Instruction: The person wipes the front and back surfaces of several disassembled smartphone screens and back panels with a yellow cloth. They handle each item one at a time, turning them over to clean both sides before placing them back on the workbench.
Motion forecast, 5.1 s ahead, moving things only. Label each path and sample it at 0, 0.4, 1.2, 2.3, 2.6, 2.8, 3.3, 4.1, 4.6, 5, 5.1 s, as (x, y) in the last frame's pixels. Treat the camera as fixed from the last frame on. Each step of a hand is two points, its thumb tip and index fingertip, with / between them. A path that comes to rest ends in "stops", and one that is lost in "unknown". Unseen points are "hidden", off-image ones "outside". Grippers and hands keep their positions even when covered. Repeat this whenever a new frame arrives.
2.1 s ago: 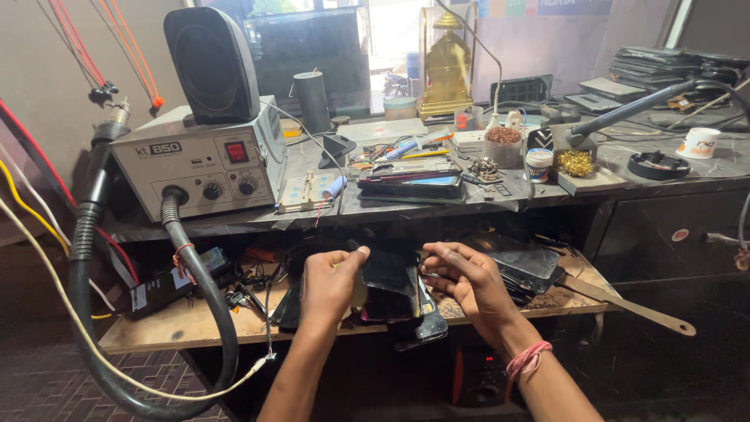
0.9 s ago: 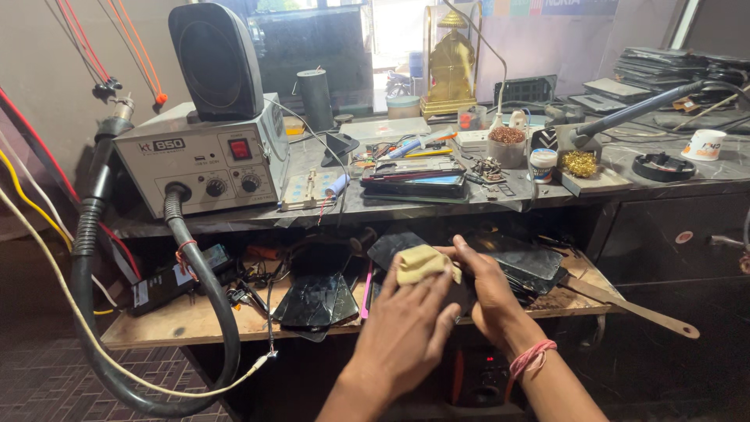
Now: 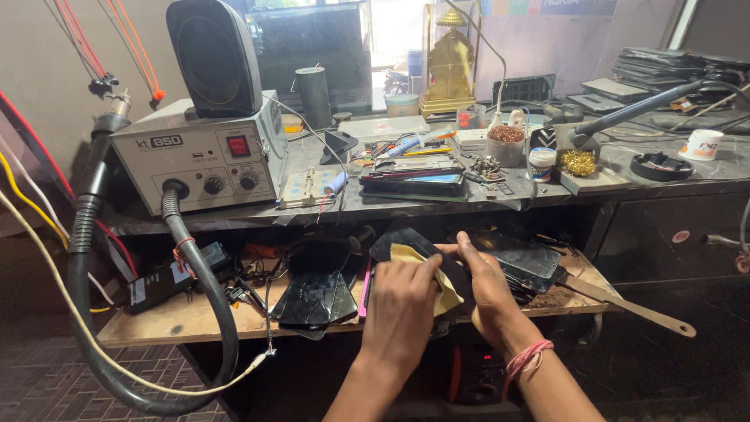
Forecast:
yellow cloth: (431, 279) (416, 265) (399, 257) (438, 270) (402, 232) (397, 237) (438, 247) (380, 244) (376, 266) stops
black phone screen with silver back and orange ribbon: (422, 270) (433, 277) (431, 281) (421, 261) (432, 277) (431, 278) (418, 261) (424, 268) (425, 273) (421, 277) (422, 279)
left hand: (433, 283)/(434, 257) (418, 279)/(429, 257) (417, 295)/(408, 253) (463, 338)/(457, 282) (419, 273)/(413, 229) (411, 273)/(400, 232) (450, 309)/(455, 259) (392, 244)/(380, 229) (389, 237)/(386, 253) (387, 252)/(386, 256) (391, 259)/(385, 258)
right hand: (465, 235)/(431, 251) (463, 237)/(428, 253) (464, 233)/(428, 257) (475, 231)/(440, 251) (468, 233)/(433, 255) (473, 234)/(433, 255) (481, 233)/(445, 251) (434, 259)/(431, 253) (434, 262)/(428, 253) (429, 264)/(423, 256) (427, 267)/(420, 256)

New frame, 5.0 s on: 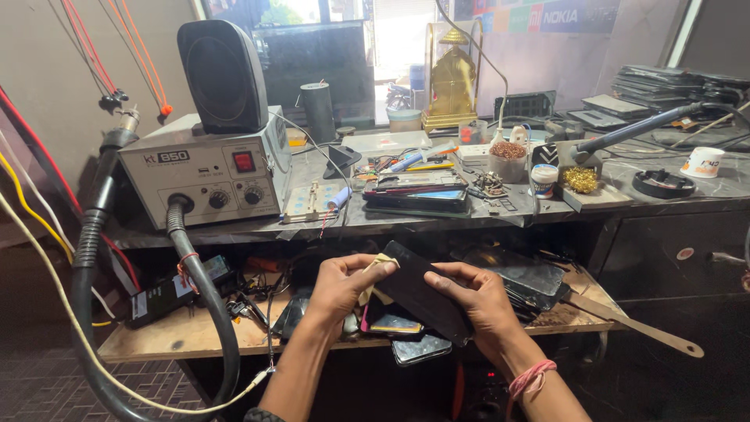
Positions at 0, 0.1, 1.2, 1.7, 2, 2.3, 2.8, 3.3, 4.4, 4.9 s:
yellow cloth: (373, 277) (373, 278) (373, 294) (377, 282) (371, 280) (386, 283) (383, 275) (377, 276) (352, 289) (444, 285)
black phone screen with silver back and orange ribbon: (423, 292) (424, 295) (428, 288) (428, 280) (428, 278) (433, 270) (425, 271) stops
left hand: (390, 267)/(388, 271) (393, 274)/(387, 272) (387, 265)/(381, 270) (397, 276)/(394, 280) (386, 267)/(390, 284) (389, 273)/(396, 274) (384, 274)/(387, 264) (383, 265)/(388, 268) (331, 264)/(352, 252) (454, 301)/(448, 287)
right hand: (432, 279)/(425, 271) (429, 283)/(422, 271) (433, 279)/(439, 271) (441, 266)/(447, 268) (450, 261)/(450, 264) (469, 253)/(458, 256) (445, 268)/(442, 262) (438, 272)/(439, 269) (452, 274)/(448, 266) (460, 269)/(446, 263)

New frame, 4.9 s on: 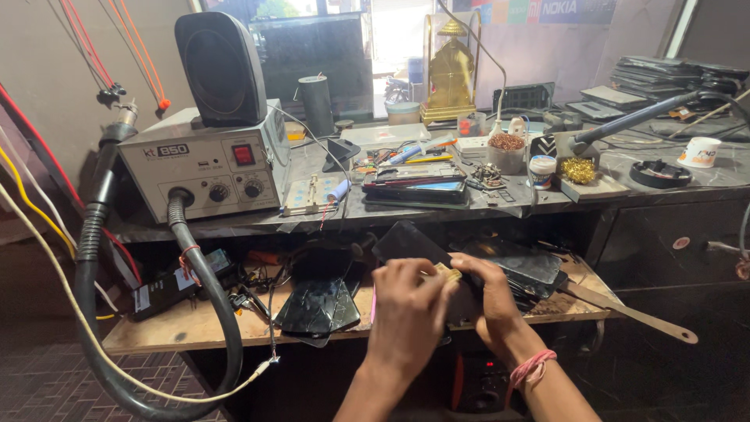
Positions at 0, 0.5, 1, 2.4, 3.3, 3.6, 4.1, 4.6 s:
yellow cloth: (445, 275) (413, 258) (389, 241) (389, 257) (388, 265) (389, 269) (418, 282) (422, 280)
black phone screen with silver back and orange ribbon: (424, 265) (433, 279) (419, 254) (414, 255) (414, 256) (415, 257) (416, 254) (420, 253)
left hand: (455, 291)/(448, 277) (394, 286)/(411, 253) (373, 262)/(381, 242) (396, 274)/(397, 261) (392, 269)/(395, 260) (390, 273)/(395, 265) (426, 275)/(433, 260) (430, 271)/(428, 256)
right hand: (460, 259)/(447, 254) (457, 261)/(434, 259) (477, 238)/(431, 250) (461, 244)/(440, 257) (461, 244)/(442, 257) (460, 245)/(441, 258) (452, 248)/(437, 265) (441, 258)/(429, 263)

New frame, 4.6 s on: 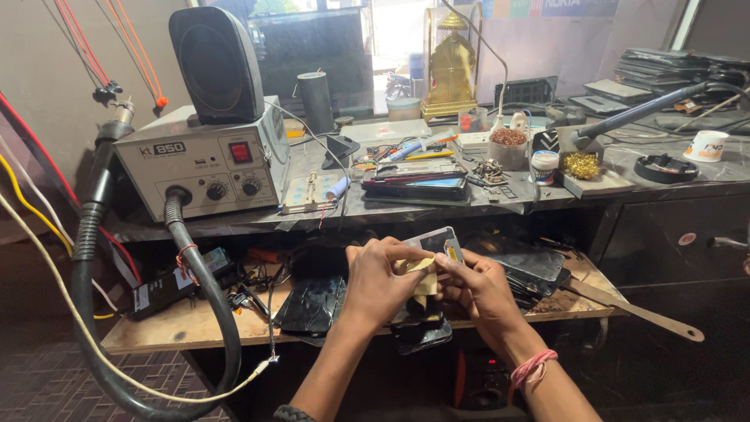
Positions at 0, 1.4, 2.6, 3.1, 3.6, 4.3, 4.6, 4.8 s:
yellow cloth: (422, 279) (378, 261) (378, 245) (365, 244) (349, 243) (328, 288) (369, 289) (390, 290)
black phone screen with silver back and orange ribbon: (420, 252) (416, 248) (420, 248) (412, 249) (376, 253) (344, 285) (326, 276) (326, 276)
left hand: (430, 270)/(428, 255) (413, 262)/(395, 264) (367, 262)/(370, 248) (361, 242)/(372, 251) (350, 273)/(345, 260) (332, 318)/(328, 293) (393, 304)/(374, 289) (419, 332)/(397, 297)
right hand: (441, 256)/(429, 261) (448, 250)/(441, 253) (460, 247)/(446, 254) (460, 246)/(446, 252) (456, 248)/(448, 239) (455, 249)/(448, 240) (435, 265)/(430, 254) (432, 266)/(428, 255)

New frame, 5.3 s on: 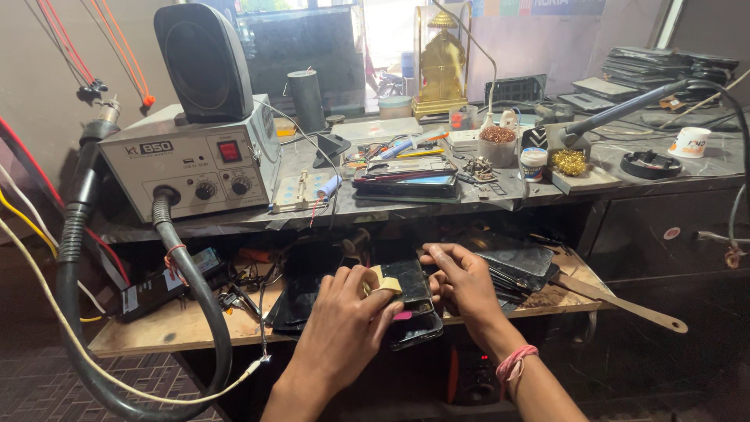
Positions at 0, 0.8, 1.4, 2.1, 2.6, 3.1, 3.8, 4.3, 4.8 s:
yellow cloth: (384, 281) (392, 262) (400, 274) (410, 265) (434, 256) (404, 250) (396, 239) (448, 277) (404, 264)
gold-edged phone screen with copper back: (404, 282) (408, 260) (412, 269) (417, 271) (406, 272) (420, 273) (422, 274) (409, 263) (419, 271)
left hand: (397, 308)/(387, 297) (407, 279)/(393, 275) (407, 302)/(405, 285) (415, 290)/(412, 279) (438, 297)/(444, 278) (396, 280)/(394, 250) (408, 264)/(388, 234) (446, 311)/(439, 269) (421, 304)/(402, 264)
right hand: (435, 250)/(424, 259) (432, 241)/(435, 273) (432, 252)/(422, 267) (438, 252)/(426, 254) (452, 242)/(430, 253) (451, 239)/(425, 248) (455, 240)/(427, 253) (462, 236)/(432, 248) (464, 235)/(432, 249)

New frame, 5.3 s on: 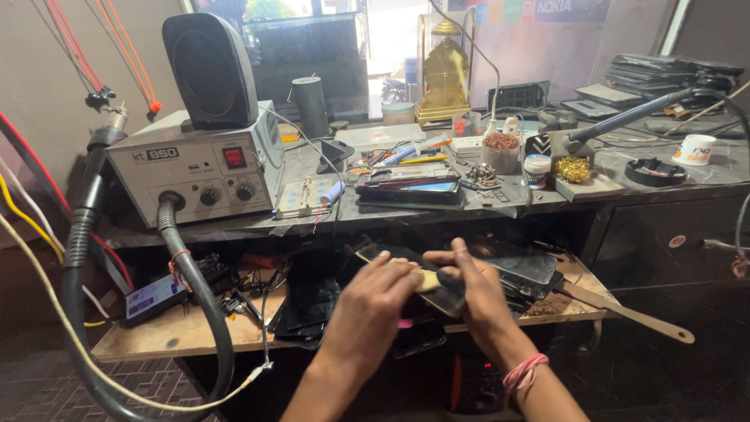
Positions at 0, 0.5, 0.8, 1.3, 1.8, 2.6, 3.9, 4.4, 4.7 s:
yellow cloth: (422, 278) (386, 247) (379, 236) (386, 249) (321, 268) (306, 308) (373, 278) (410, 268) (405, 271)
gold-edged phone screen with copper back: (416, 279) (406, 262) (404, 250) (407, 249) (398, 250) (301, 283) (309, 294) stops
dusty black phone screen: hidden (399, 292) (399, 292) (399, 292) (399, 292) (399, 292) (419, 273) (440, 273) (443, 272)
left hand: (402, 288)/(419, 271) (372, 261)/(386, 240) (367, 245)/(377, 224) (380, 265)/(373, 236) (308, 257)/(333, 250) (301, 317)/(307, 281) (361, 283)/(370, 251) (403, 274)/(402, 252) (147, 338)/(150, 331)
right hand: (460, 240)/(427, 257) (417, 278)/(410, 267) (429, 261)/(425, 270) (436, 255)/(431, 264) (437, 255)/(430, 261) (423, 262)/(422, 251) (439, 256)/(426, 262) (425, 264)/(424, 260) (429, 263)/(426, 262)

